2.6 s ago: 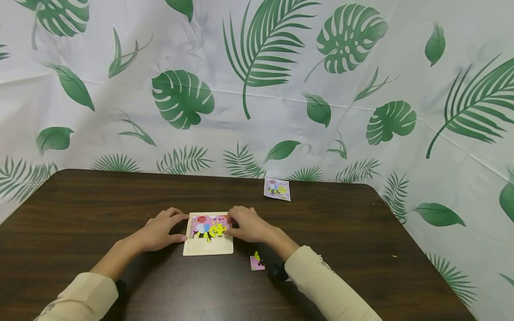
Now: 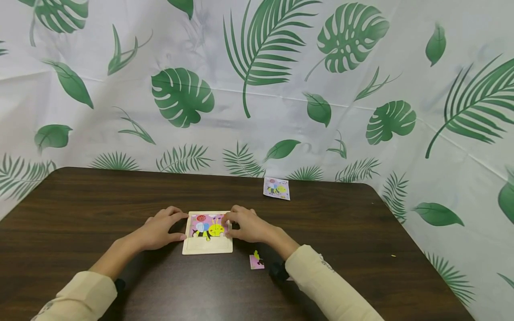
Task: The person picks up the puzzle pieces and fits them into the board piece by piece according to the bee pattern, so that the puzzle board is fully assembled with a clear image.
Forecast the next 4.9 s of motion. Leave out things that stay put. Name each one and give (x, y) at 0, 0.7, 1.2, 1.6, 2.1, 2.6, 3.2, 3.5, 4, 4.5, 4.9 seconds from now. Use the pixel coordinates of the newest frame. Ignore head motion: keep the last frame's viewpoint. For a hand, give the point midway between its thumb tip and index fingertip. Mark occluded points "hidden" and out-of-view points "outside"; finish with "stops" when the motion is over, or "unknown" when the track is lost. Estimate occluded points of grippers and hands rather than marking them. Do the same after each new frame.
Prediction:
right hand: (226, 232) (222, 232) (222, 233) (223, 232) (226, 231) (238, 233) (259, 249) (263, 259) (265, 262) stops

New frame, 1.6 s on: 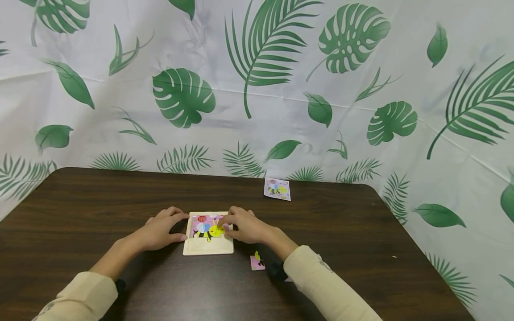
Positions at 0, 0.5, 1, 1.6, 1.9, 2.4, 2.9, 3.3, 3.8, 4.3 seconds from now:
right hand: (224, 233) (227, 232) (239, 234) (260, 249) (264, 259) (266, 263) stops

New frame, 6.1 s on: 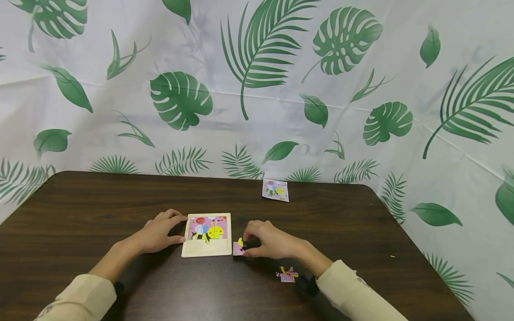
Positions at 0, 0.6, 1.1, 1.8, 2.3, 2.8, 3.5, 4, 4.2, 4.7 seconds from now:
pink corner puzzle piece with yellow bee tail: (239, 247) (226, 244) (214, 244) (199, 241) (194, 243) stops
right hand: (247, 249) (234, 246) (222, 244) (208, 242) (202, 244) stops

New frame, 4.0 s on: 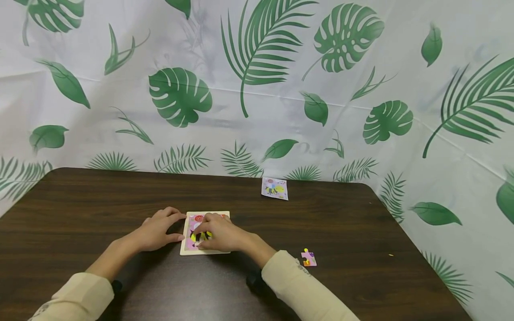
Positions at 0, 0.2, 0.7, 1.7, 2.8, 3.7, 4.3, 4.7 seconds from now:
right hand: (199, 241) (198, 241) (198, 242) (207, 234) (261, 239) (291, 272) stops

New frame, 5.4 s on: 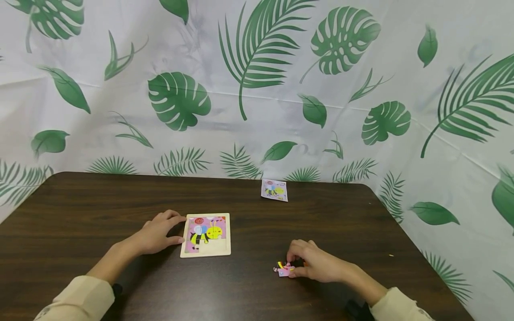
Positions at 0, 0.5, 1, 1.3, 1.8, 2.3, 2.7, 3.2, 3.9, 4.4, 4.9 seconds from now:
pink edge puzzle piece with bee stripes: (284, 269) (281, 261) (269, 254) (257, 249) (240, 245) (224, 243) (212, 244) (205, 244) stops
right hand: (291, 270) (288, 261) (276, 254) (265, 249) (248, 246) (232, 244) (221, 244) (215, 246) stops

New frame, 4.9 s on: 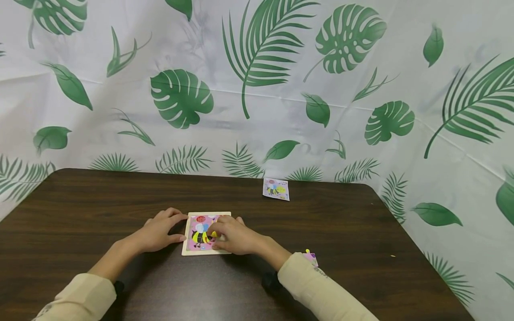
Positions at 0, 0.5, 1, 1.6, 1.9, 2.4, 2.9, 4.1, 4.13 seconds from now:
right hand: (213, 243) (212, 244) (212, 244) (212, 245) (211, 245) (211, 246) (215, 243) (287, 243) (290, 243)

